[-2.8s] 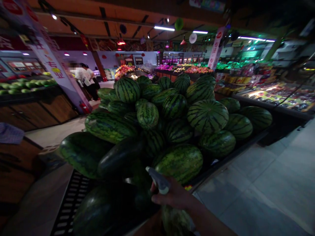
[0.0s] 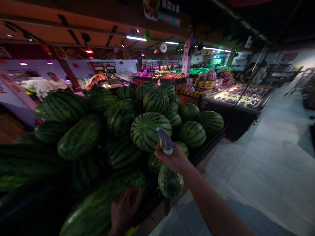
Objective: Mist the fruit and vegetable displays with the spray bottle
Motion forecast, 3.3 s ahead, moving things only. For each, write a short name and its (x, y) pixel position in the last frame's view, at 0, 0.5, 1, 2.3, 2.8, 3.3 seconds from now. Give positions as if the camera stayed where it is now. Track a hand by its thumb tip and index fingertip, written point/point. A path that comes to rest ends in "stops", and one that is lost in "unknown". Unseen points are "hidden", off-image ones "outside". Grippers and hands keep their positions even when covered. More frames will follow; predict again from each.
translucent green spray bottle with grey nozzle: (170, 167) (205, 173) (223, 160) (224, 135) (236, 133) (239, 128)
left hand: (139, 190)/(136, 192) (132, 192)/(135, 191) unknown
right hand: (152, 155)/(157, 152) (192, 157)/(193, 157) (209, 149)/(209, 149) (214, 128)/(214, 129) (224, 127)/(223, 128) (229, 122)/(228, 123)

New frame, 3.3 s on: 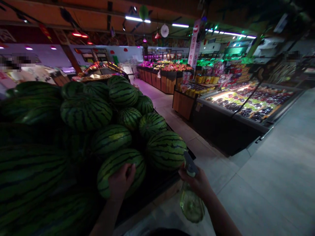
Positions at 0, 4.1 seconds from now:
translucent green spray bottle with grey nozzle: (191, 189) (173, 115)
left hand: (135, 166)/(131, 169) (171, 125)/(173, 129)
right hand: (179, 171)/(182, 169) (169, 116)/(167, 117)

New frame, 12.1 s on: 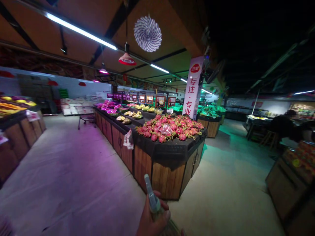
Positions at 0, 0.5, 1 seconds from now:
translucent green spray bottle with grey nozzle: (159, 216) (166, 164) (168, 144)

